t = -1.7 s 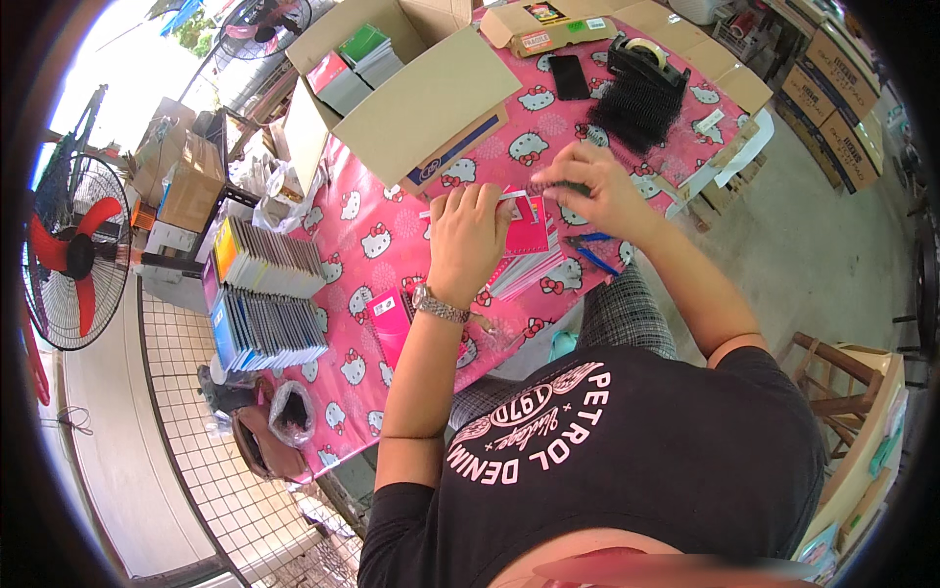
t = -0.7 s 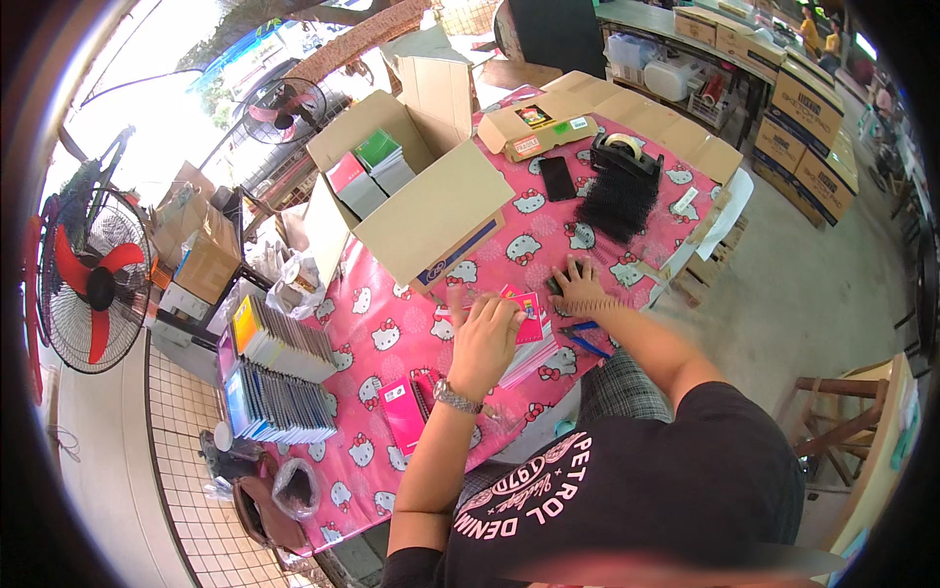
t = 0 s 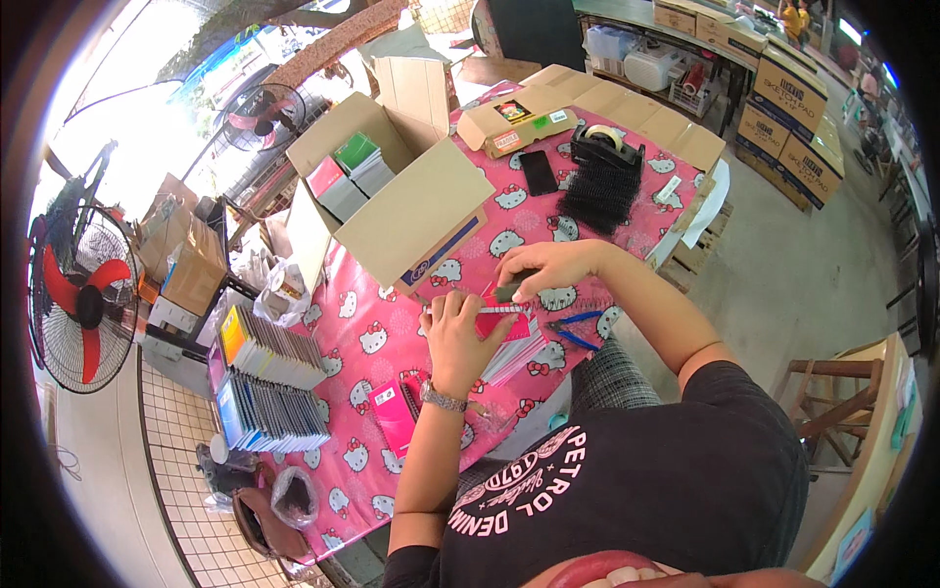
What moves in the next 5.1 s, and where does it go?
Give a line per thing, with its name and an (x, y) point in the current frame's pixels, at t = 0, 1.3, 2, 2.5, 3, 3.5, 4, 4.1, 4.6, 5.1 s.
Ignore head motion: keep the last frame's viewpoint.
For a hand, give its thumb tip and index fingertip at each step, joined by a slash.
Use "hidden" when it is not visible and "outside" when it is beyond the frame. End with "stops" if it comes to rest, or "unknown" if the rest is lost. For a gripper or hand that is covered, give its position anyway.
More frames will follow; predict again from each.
blue-handled pliers: (571, 328) (571, 328) (572, 333) (533, 298) (484, 340) (563, 293) (570, 330) stops
dark green rubber pad: (513, 288) (468, 298) (540, 278) (540, 278) (540, 278) (540, 278) (540, 278) (540, 278) (540, 278) hidden
pink notebook: (496, 323) (486, 325) (483, 312) (485, 316) (485, 304) (354, 392) (392, 415) stops
black spiral coil: (540, 306) (486, 313) (474, 279) (475, 284) (483, 282) (360, 378) (408, 404) stops
black spiral coil: hidden hidden hidden hidden hidden hidden hidden (572, 233) (543, 271) (538, 290)
left hand: (508, 320)/(480, 307) (467, 323)/(450, 305) (449, 309)/(439, 300) (453, 306)/(444, 299) (453, 321)/(447, 305) (349, 378)/(345, 368) (495, 351)/(487, 333) (502, 351)/(500, 336) (487, 311)/(481, 297) (493, 305)/(480, 297)
right hand: (521, 294)/(493, 290) (480, 304)/(465, 295) (553, 323)/(554, 291) (531, 322)/(530, 280) (489, 349)/(478, 317) (560, 311)/(559, 288) (568, 239)/(568, 229) (563, 239)/(560, 230) (535, 279)/(517, 262) (525, 294)/(506, 288)

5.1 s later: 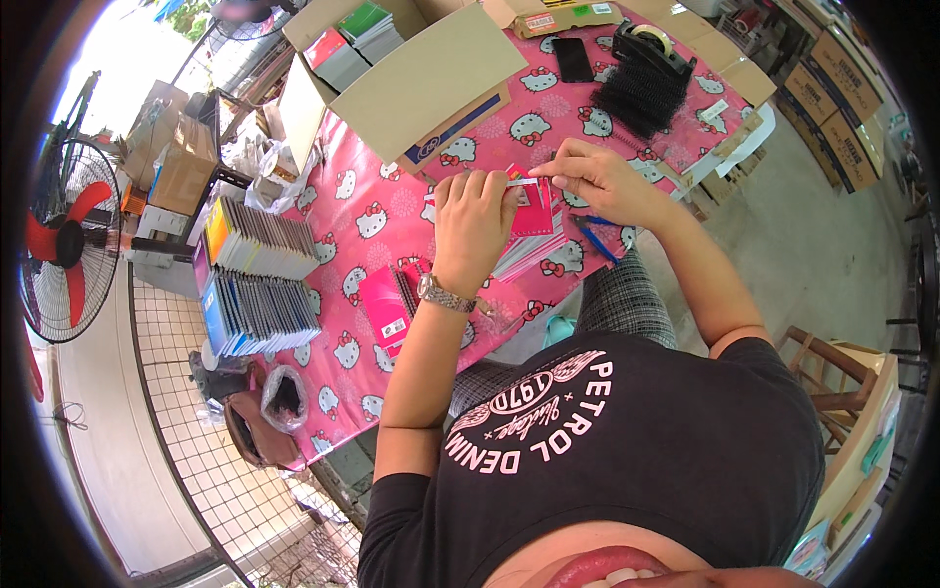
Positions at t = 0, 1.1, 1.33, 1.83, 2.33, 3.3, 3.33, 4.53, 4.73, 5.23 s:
blue-handled pliers: (592, 234) (592, 234) (592, 234) (592, 234) (592, 234) (592, 234) (592, 234) (594, 228) (603, 185) (500, 219)
dark green rubber pad: hidden hidden hidden (531, 138) (550, 165) (523, 173) (509, 168) (570, 164) stops
pink notebook: (510, 207) (514, 210) (514, 210) (504, 210) (511, 213) (515, 211) (512, 207) (507, 196) (508, 198) (507, 187)
black spiral coil: (573, 179) (581, 186) (584, 192) (597, 195) (596, 205) (543, 189) (531, 188) (495, 164) (506, 162) (507, 159)
left hand: (517, 189)/(502, 179) (532, 193)/(525, 171) (535, 195)/(525, 179) (519, 208)/(493, 191) (525, 211)/(501, 189) (505, 203)/(484, 180) (502, 201)/(482, 178) (461, 188)/(455, 176) (473, 195)/(462, 181) (472, 199)/(468, 182)
right hand: (557, 182)/(535, 171) (553, 186)/(538, 158) (549, 175)/(530, 159) (544, 151)/(521, 127) (590, 171)/(515, 149) (552, 171)/(502, 162) (543, 171)/(495, 165) (594, 242)/(597, 210) (591, 213)/(603, 170) (504, 236)/(495, 192)

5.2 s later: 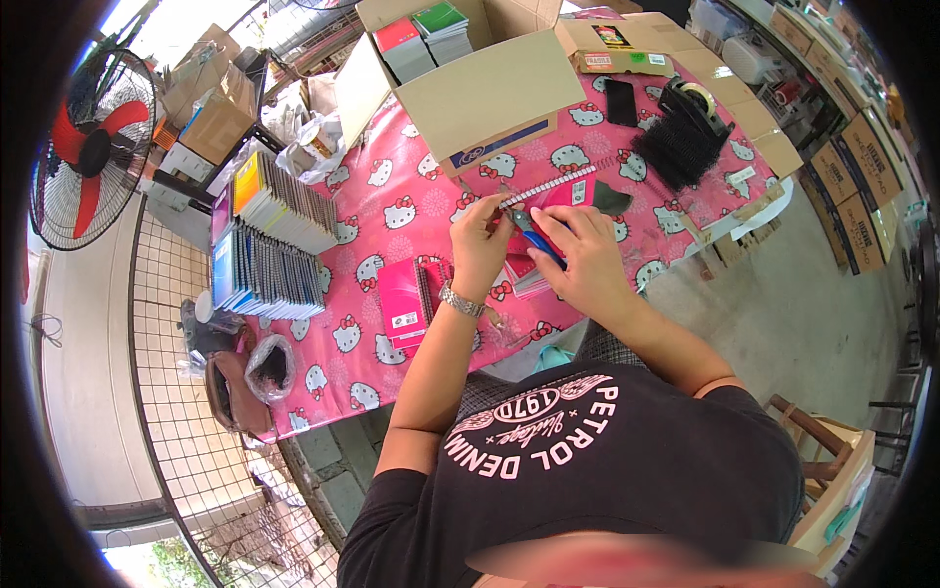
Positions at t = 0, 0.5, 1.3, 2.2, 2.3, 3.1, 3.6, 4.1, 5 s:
blue-handled pliers: (536, 237) (621, 215) (616, 265) stops
dark green rubber pad: (611, 198) (611, 198) (611, 198) (611, 198) (611, 198) (611, 198) (590, 198) (585, 198) (573, 197)
pink notebook: (551, 207) (390, 258) (409, 303) stops
pink notebook: hidden (538, 231) (537, 227) (526, 211) (527, 214) (521, 221) (524, 221) (532, 222) (533, 224)
black spiral coil: (555, 182) (364, 258) (435, 295) stops
black spiral coil: hidden hidden (648, 170) (627, 196) (626, 199) (615, 220) (627, 220) (618, 227) (573, 215)
left hand: (510, 212)/(510, 196) (371, 280)/(363, 268) (558, 261)/(561, 246) (578, 203)/(560, 200) (581, 206)/(564, 203) (570, 222)/(568, 199) (568, 217)/(558, 199) (572, 227)/(550, 206) (565, 229)/(542, 204)
right hand: (538, 253)/(539, 210) (608, 224)/(618, 201) (643, 178)/(638, 165) (621, 198)/(609, 180) (618, 205)/(606, 188) (607, 222)/(593, 185) (580, 206)/(600, 184) (600, 211)/(573, 194) (591, 208)/(564, 194)

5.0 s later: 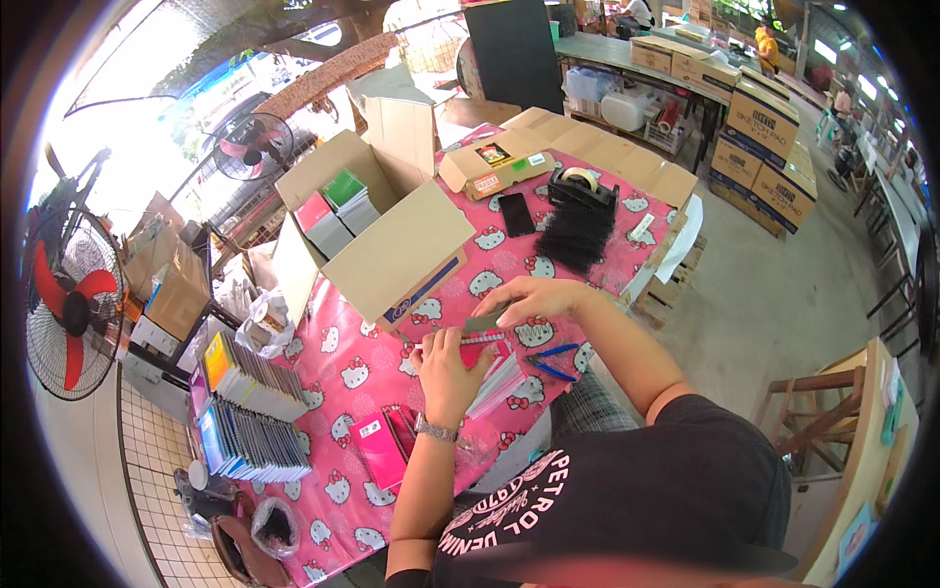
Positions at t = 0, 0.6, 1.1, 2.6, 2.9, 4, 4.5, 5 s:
blue-handled pliers: (548, 360) (548, 360) (548, 360) (476, 382) (544, 321) (550, 364) stops
dark green rubber pad: (485, 322) (460, 325) (532, 302) stops
pink notebook: (466, 353) (471, 352) (474, 335) (462, 349) (345, 409) (380, 447) stops
pink notebook: hidden hidden hidden hidden (483, 354) (478, 350) (448, 357) (445, 357)
black spiral coil: (489, 337) (470, 335) (465, 318) (455, 323) (353, 400) (395, 432) stops
black spiral coil: hidden hidden hidden hidden hidden (547, 242) (505, 313) (500, 328)
left hand: (490, 349)/(464, 335) (453, 349)/(437, 334) (444, 343)/(438, 334) (441, 360)/(434, 344) (334, 397)/(333, 385) (478, 369)/(480, 355) (483, 331)/(464, 335) (485, 336)/(469, 336)
right hand: (501, 326)/(477, 322) (474, 326)/(452, 323) (529, 318)/(535, 293) (475, 380)/(468, 372) (542, 330)/(544, 308) (545, 252)/(538, 243) (500, 320)/(492, 308) (493, 337)/(486, 326)

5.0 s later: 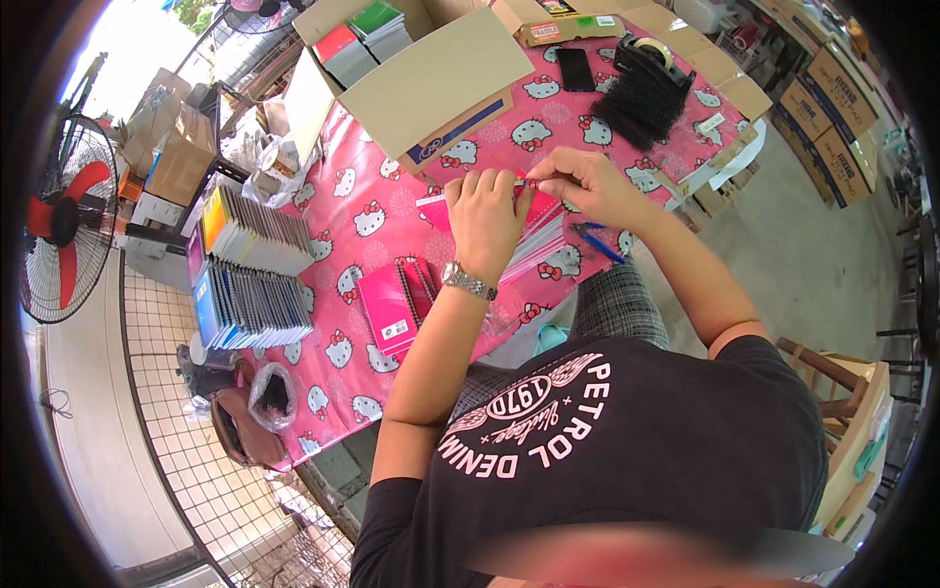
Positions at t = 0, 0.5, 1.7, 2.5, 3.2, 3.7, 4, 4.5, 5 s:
blue-handled pliers: (593, 238) (593, 238) (593, 238) (593, 238) (584, 237) (597, 180) (505, 222) (503, 228) (570, 184)
dark green rubber pad: (586, 167) (586, 167) (536, 180) (504, 176) (583, 171) stops
pink notebook: (474, 207) (471, 215) (499, 215) (503, 216) (508, 206) (504, 201) (508, 200) (509, 195) (390, 232)
black spiral coil: (551, 181) (555, 184) (557, 197) (518, 195) (497, 175) (493, 175) (500, 174) (506, 169) (360, 234)
left hand: (529, 189)/(510, 185) (520, 206)/(509, 188) (524, 216)/(498, 193) (486, 210)/(467, 188) (463, 199)/(459, 189) (476, 193)/(458, 177) (476, 194)/(462, 178) (474, 211)/(470, 196) (371, 265)/(364, 256)
right hand: (541, 191)/(534, 177) (533, 194)/(516, 165) (551, 191)/(516, 187) (519, 182)/(490, 175) (576, 248)/(580, 210) (583, 195)/(590, 164) (507, 242)/(505, 196) (505, 237)/(497, 199) (557, 194)/(559, 168)

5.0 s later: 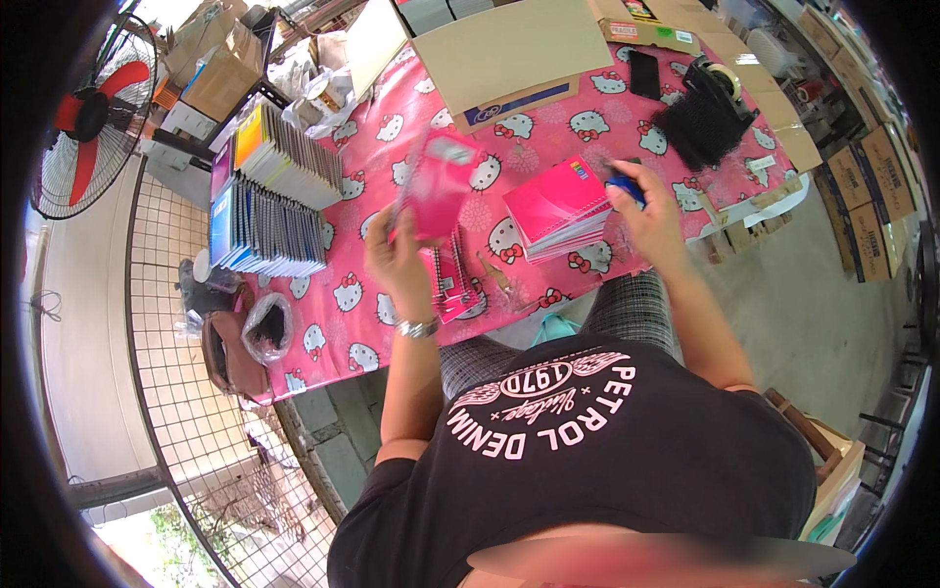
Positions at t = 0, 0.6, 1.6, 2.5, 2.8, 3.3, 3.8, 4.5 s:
blue-handled pliers: (624, 184) (633, 242) stops
dark green rubber pad: (634, 175) (634, 175) (634, 175) (634, 175) (634, 175) (634, 175) (623, 182) (605, 163)
pink notebook: (438, 185) (418, 260) stops
pink notebook: (557, 198) (557, 198) (544, 187) (542, 188) (541, 196) (543, 199) (539, 203) (535, 198)
black spiral coil: (407, 179) hidden (443, 256) stops
black spiral coil: hidden (677, 140) (624, 183) (611, 184) (608, 190) (606, 187) (623, 217) (604, 201)
left hand: (408, 214)/(402, 203) (478, 226)/(467, 209) (570, 185)/(558, 177) (569, 186)/(560, 180) (568, 194)/(557, 187) (588, 200)/(583, 177) (588, 201)/(580, 184) (570, 203)/(545, 180)
right hand: (611, 190)/(618, 165) (667, 150)/(676, 141) (610, 184)/(595, 162) (598, 186)/(588, 168) (594, 194)/(589, 183) (593, 199)/(586, 161) (609, 151)/(633, 141) (622, 175)/(591, 168)

